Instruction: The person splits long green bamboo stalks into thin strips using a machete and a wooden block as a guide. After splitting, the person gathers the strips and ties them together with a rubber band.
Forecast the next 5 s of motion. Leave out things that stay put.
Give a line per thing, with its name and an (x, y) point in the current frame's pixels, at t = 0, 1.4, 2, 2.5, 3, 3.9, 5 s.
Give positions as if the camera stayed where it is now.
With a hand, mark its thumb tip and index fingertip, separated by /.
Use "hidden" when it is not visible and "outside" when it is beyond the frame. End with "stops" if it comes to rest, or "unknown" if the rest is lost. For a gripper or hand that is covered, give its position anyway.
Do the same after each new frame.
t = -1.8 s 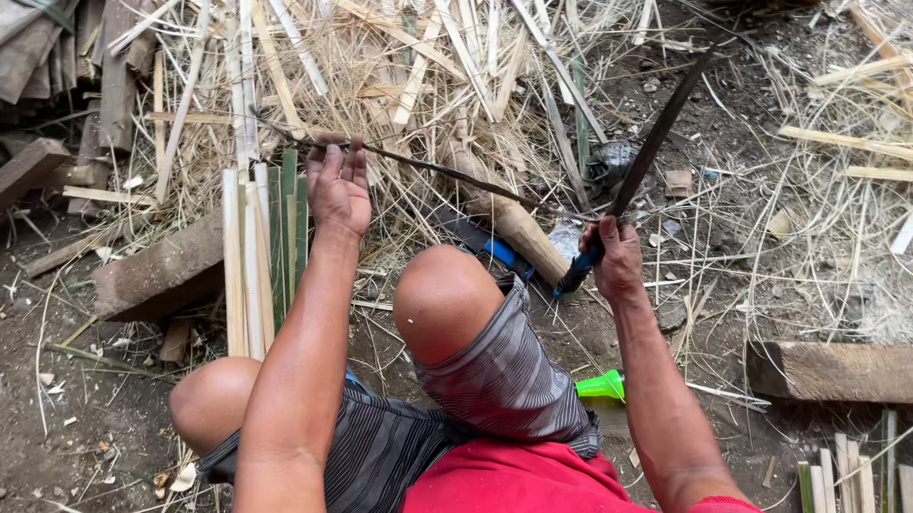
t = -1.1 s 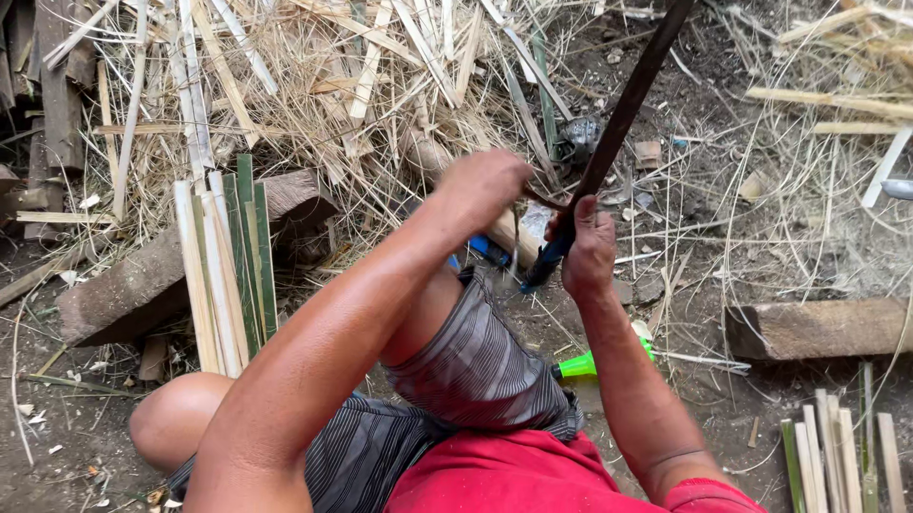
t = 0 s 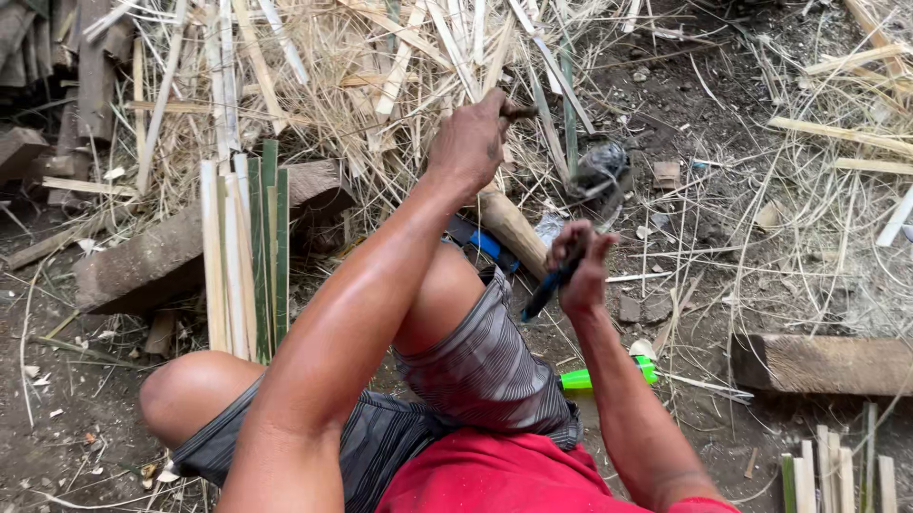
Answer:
machete with blue handle: (592, 235) (528, 203) stops
dark rubber strip: (519, 111) (231, 112) (226, 100) (238, 119) (237, 113) (295, 138) (425, 205)
left hand: (505, 118)/(501, 117) (239, 134)/(240, 135) (216, 122)/(207, 113) (236, 133)/(221, 132) (226, 129)/(214, 135) (84, 143)/(19, 155) outside
right hand: (614, 240)/(569, 247) (239, 101)/(241, 107) (242, 107)/(238, 108) (261, 116)/(258, 111) (270, 122)/(274, 122) (300, 148)/(319, 152) (421, 205)/(433, 191)

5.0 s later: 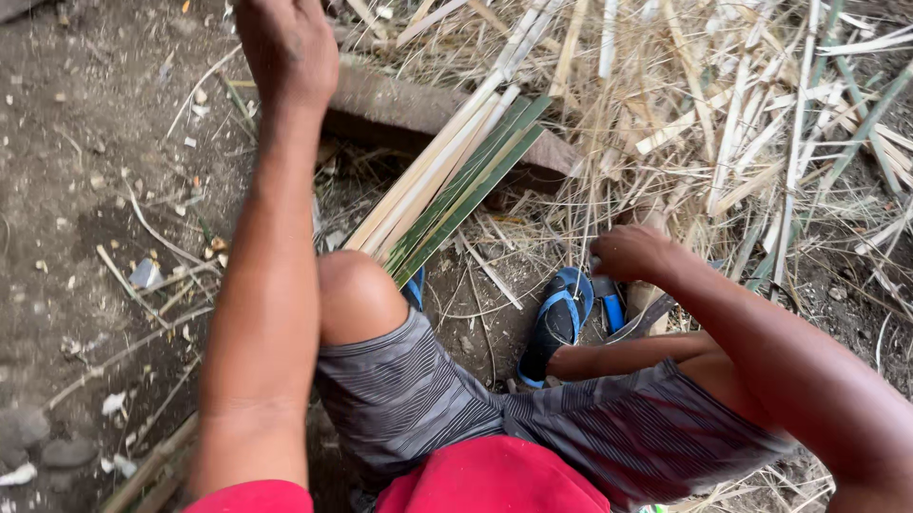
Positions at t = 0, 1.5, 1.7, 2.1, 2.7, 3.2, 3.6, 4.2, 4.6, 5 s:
dark rubber strip: (595, 266) hidden hidden hidden hidden (439, 276) (445, 267) (411, 197) (431, 226) (430, 229)
bundle of long bamboo strips: (392, 249) (305, 265) (339, 260) (373, 272) (391, 267) (397, 265) (391, 263) (373, 244) (394, 257) (394, 256)
left hand: outside/(315, 5) (335, 223)/(368, 189) (369, 211)/(400, 215) (396, 212)/(430, 241) (411, 217)/(434, 225) (417, 233)/(435, 239) (406, 221)/(421, 223) (402, 206)/(406, 204) (408, 204)/(418, 210) (412, 193)/(420, 200)
right hand: (594, 265)/(611, 263) (430, 132)/(431, 143) (460, 88)/(489, 103) (511, 206)/(478, 204) (503, 231)/(474, 235) (509, 239)/(480, 232) (447, 282)/(458, 295) (401, 169)/(404, 173) (482, 179)/(490, 171) (449, 255)/(448, 268)

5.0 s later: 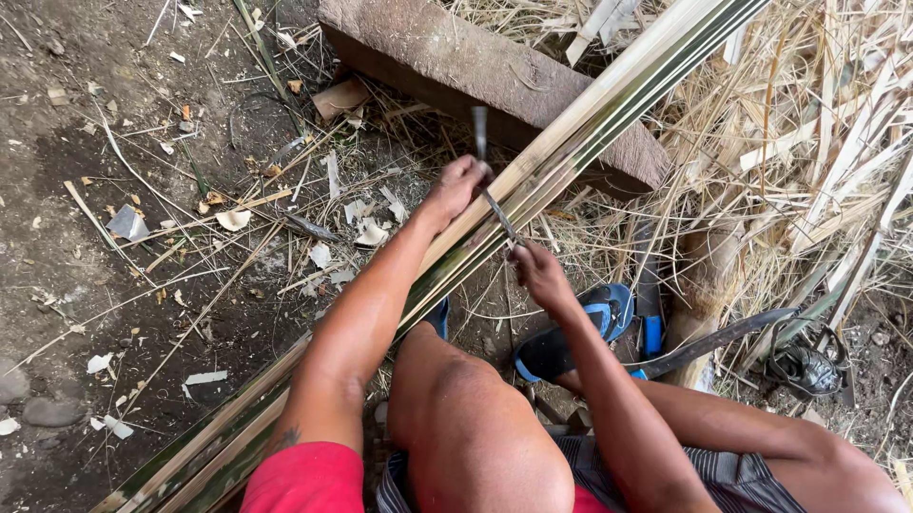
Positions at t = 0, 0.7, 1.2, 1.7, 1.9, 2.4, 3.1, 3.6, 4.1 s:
dark rubber strip: (498, 211) (505, 198) (477, 191) (487, 188) (506, 199) (486, 205) (490, 199) (488, 196) (481, 189)
bundle of long bamboo strips: (459, 245) (458, 239) (442, 240) (445, 255) (451, 245) (437, 244) stops
left hand: (484, 164)/(491, 173) (495, 186)/(502, 193) (471, 204)/(477, 206) (482, 204)/(484, 206) (488, 185)/(492, 183) (479, 191)/(467, 209) (472, 190)/(480, 195) (475, 184)/(480, 190) (449, 161)/(460, 151)
right hand: (516, 247)/(511, 260) (522, 192)/(524, 216) (479, 171)/(489, 183) (472, 164)/(481, 165) (517, 186)/(517, 183) (475, 215)/(501, 201) (495, 209)/(507, 201) (497, 212)/(495, 204) (489, 205)/(493, 194)

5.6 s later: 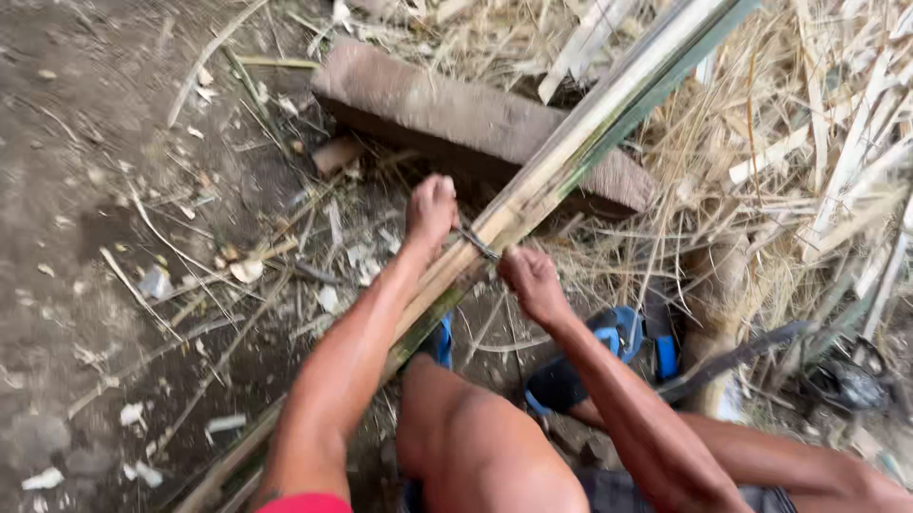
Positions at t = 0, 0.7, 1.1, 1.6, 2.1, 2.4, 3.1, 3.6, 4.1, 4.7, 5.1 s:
dark rubber strip: (479, 245) (458, 231) (456, 213) (465, 223) (477, 216) (473, 228) (466, 234) (461, 237) (452, 233) (470, 207) outside
dark rubber strip: (315, 272) (315, 272) (315, 272) (315, 272) (315, 272) (315, 272) (315, 272) (316, 247) (317, 221) (393, 265) (486, 182)
bundle of long bamboo strips: (445, 282) (422, 273) (424, 270) (424, 273) (428, 272) (421, 276) (419, 281) (381, 316) (363, 316) (369, 304) (459, 132)
left hand: (450, 150)/(453, 169) (453, 173)/(448, 189) (437, 210)/(425, 200) (460, 226)/(457, 220) (459, 218)/(468, 214) (470, 221)/(473, 228) (441, 196)/(430, 197) (295, 236)/(270, 214) (305, 245)/(303, 220) (363, 334)/(354, 305) (451, 113)/(432, 70)
right hand: (508, 235)/(503, 259) (473, 251)/(460, 233) (472, 230)/(483, 214) (472, 224)/(474, 220) (479, 219)/(485, 199) (465, 239)/(484, 226) (471, 266)/(489, 278) (377, 281)/(386, 277) (316, 241)/(331, 228) (414, 282)/(420, 299) (464, 244)/(453, 259)

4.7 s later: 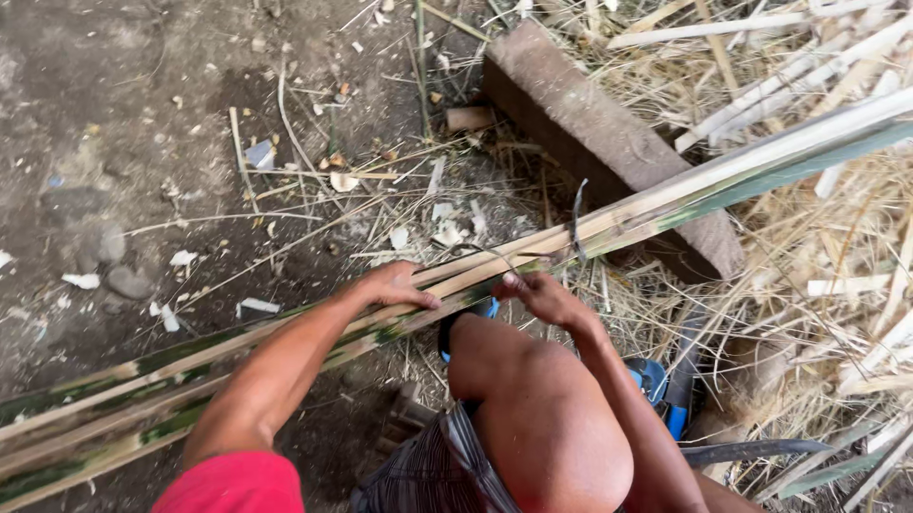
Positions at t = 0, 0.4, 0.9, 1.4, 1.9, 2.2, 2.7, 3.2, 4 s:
dark rubber strip: (575, 234) (801, 56) hidden hidden hidden hidden hidden hidden hidden
dark rubber strip: (492, 256) (605, 215) (518, 322) (545, 271) (658, 112) (581, 150) (558, 197) (502, 250) (517, 213)
bundle of long bamboo strips: (464, 279) (614, 162) (580, 154) (602, 147) (604, 148) (609, 128) (575, 140) (582, 142) (579, 149)
left hand: (435, 307)/(429, 282) (602, 148)/(599, 108) (399, 226)/(373, 204) (476, 277)/(444, 206) (521, 165)/(515, 158) (438, 191)/(431, 193) (481, 228)/(475, 223) (451, 243)/(450, 219) (460, 267)/(476, 197)
right hand: (508, 276)/(501, 296) (566, 261)/(546, 272) (501, 272)/(498, 270) (546, 223)/(528, 219) (696, 96)/(668, 128) (621, 194)/(594, 211) (515, 208)/(540, 205) (530, 242)/(513, 255) (511, 240)/(506, 254)

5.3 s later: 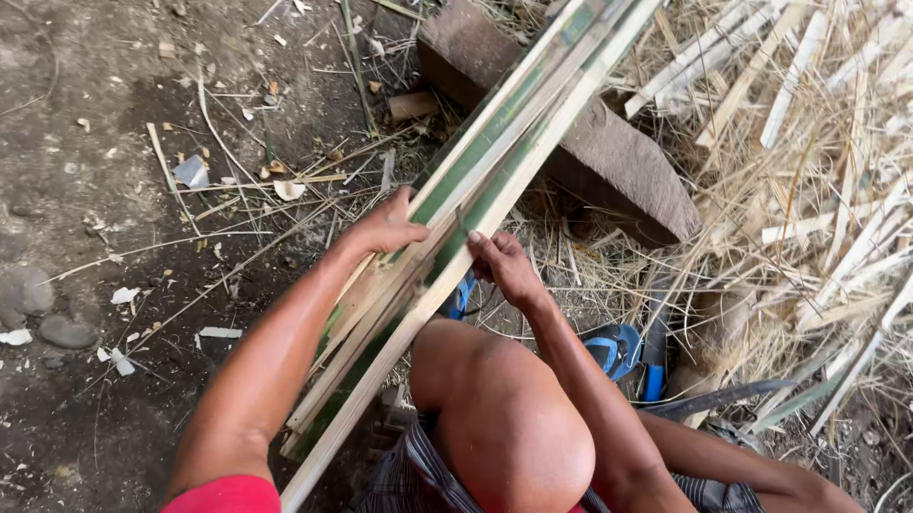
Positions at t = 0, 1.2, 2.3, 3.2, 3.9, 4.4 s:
dark rubber strip: (466, 228) hidden hidden (521, 203) (513, 215) (507, 225)
bundle of long bamboo strips: (514, 135) (520, 134) (520, 135) (541, 129) (520, 145) (518, 147)
left hand: (428, 237)/(414, 200) (447, 232)/(435, 210) (441, 213)/(412, 192) (448, 259)/(437, 229) (452, 284)/(428, 228) (419, 239)/(415, 237)
right hand: (474, 236)/(476, 260) (454, 230)/(463, 248) (583, 237)/(554, 245) (515, 215)/(491, 209) (485, 219)/(456, 215) (498, 215)/(452, 210)

